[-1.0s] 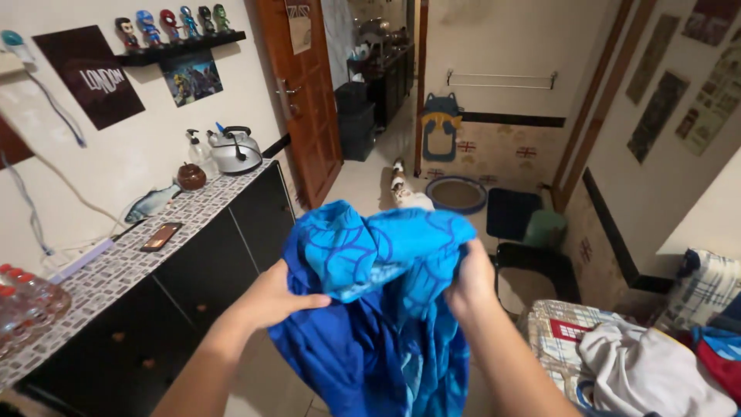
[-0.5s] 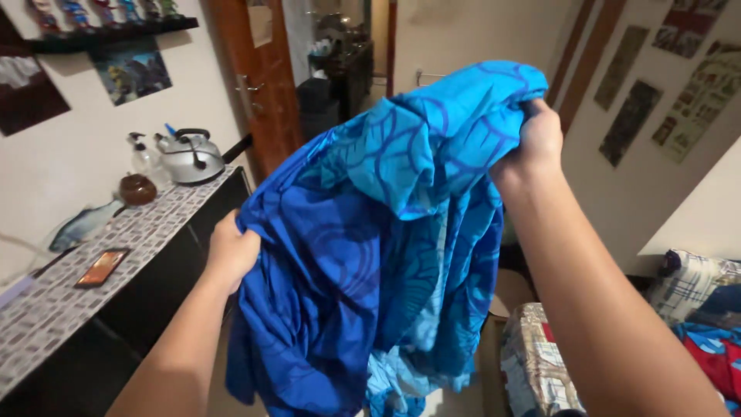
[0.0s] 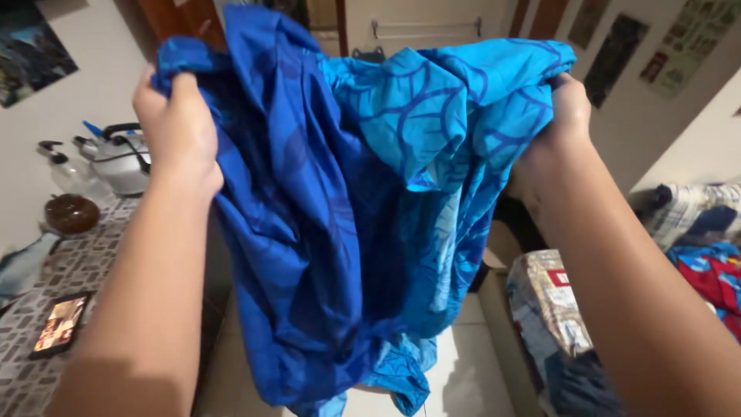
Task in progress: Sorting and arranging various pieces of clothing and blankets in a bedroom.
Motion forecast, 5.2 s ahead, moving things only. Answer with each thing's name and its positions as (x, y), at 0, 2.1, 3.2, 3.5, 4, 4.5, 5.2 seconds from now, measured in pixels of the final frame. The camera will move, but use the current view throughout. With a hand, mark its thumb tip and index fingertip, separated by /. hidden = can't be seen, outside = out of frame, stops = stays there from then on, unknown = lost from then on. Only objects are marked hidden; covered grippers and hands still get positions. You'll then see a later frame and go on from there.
large blue and turquoise floral bedsheet: (365, 208) hidden (366, 199) (348, 242) (349, 300) (337, 297) (328, 296)

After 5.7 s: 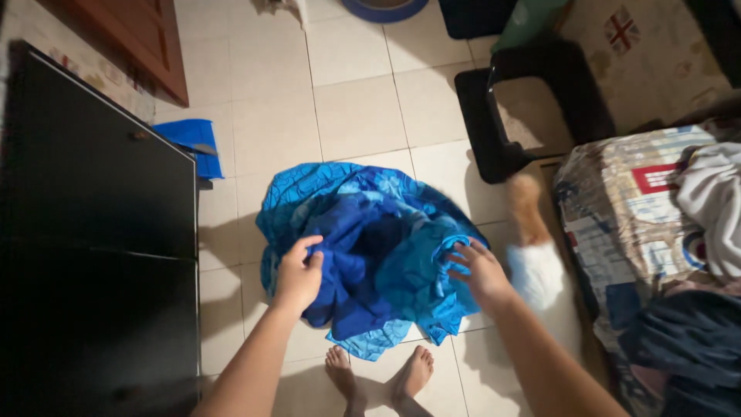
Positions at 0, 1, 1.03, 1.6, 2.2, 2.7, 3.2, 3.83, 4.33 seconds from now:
large blue and turquoise floral bedsheet: (368, 255) (350, 242) (350, 240) (343, 239) (356, 239) (359, 245) (365, 244) (360, 250) (354, 268)
left hand: (321, 252)/(321, 239) (336, 253)/(329, 247) (334, 250)/(324, 245) (308, 231)/(283, 218) (308, 213)/(302, 207) (358, 251)/(356, 245) (354, 208)/(333, 183) unknown
right hand: (460, 248)/(461, 240) (397, 244)/(409, 243) (405, 242)/(418, 240) (436, 238)/(452, 232) (398, 219)/(402, 215) (368, 270)/(378, 247) (383, 281)/(385, 272) (393, 248)/(395, 248) (368, 259)/(368, 252)

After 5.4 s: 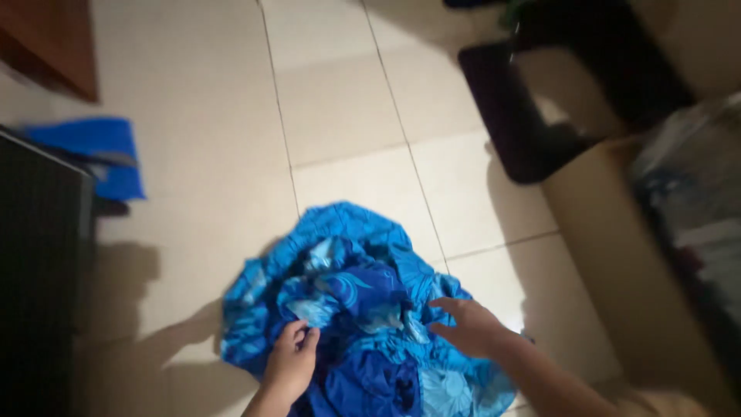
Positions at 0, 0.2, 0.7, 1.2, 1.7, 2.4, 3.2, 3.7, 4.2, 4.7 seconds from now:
large blue and turquoise floral bedsheet: (359, 319) (374, 283) stops
left hand: (317, 330)/(306, 321) (305, 254)/(290, 238) unknown
right hand: (432, 327)/(431, 302) (521, 262)/(515, 230) unknown

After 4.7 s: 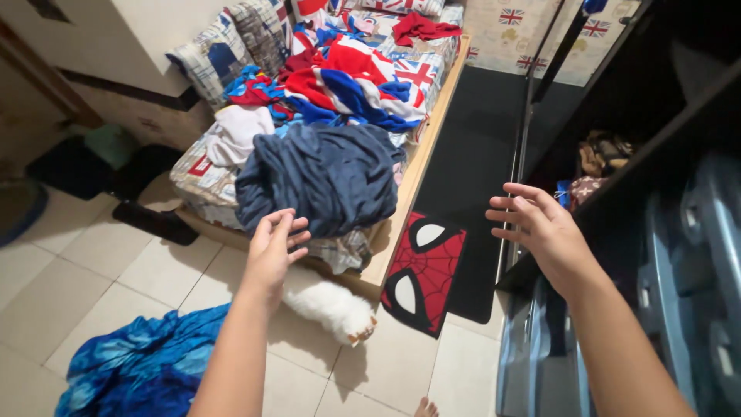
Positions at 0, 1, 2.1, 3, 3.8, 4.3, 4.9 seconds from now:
left hand: (285, 216)/(291, 213) (385, 56)/(380, 56) outside outside outside outside outside
right hand: (518, 199)/(506, 188) (548, 53)/(542, 48) outside outside outside outside outside

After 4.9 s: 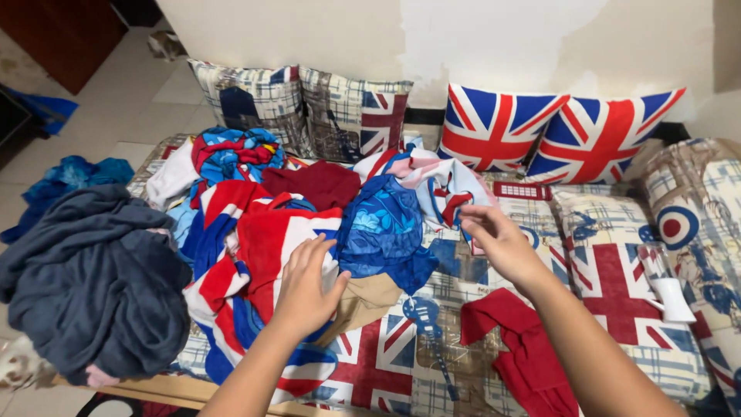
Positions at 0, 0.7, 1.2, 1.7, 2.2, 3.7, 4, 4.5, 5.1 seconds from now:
blue floral pillowcase: (384, 234) (384, 234) (384, 241) (433, 188) (528, 182) (574, 146) (528, 122) (515, 217) (586, 233)
left hand: (346, 275)/(331, 242) (372, 267)/(365, 241) (357, 238)/(358, 234) (420, 111)/(389, 82) (311, 130)/(315, 112) unknown
right hand: (465, 227)/(461, 214) (383, 265)/(389, 231) (406, 244)/(404, 238) (506, 67)/(491, 72) unknown

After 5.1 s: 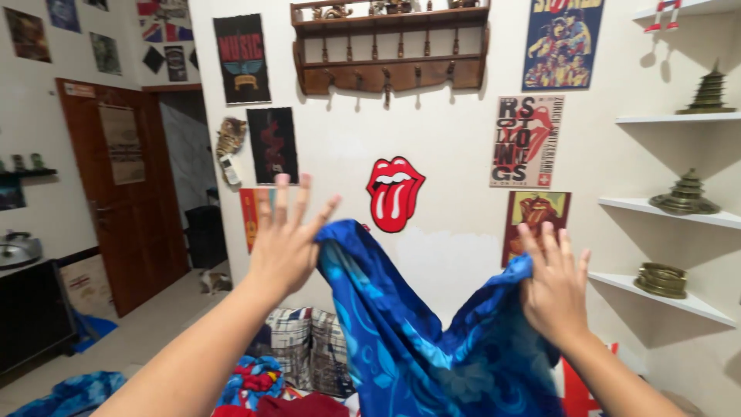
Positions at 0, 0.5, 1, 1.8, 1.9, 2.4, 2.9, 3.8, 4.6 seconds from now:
blue floral pillowcase: (434, 353) (292, 360) (161, 384) outside outside outside outside outside outside
left hand: (321, 234)/(340, 196) (270, 224)/(296, 237) (79, 375)/(116, 371) outside outside outside outside outside outside
right hand: (522, 269)/(523, 226) (310, 270)/(296, 269) (261, 262)/(232, 266) outside outside outside outside outside/(1, 264) outside

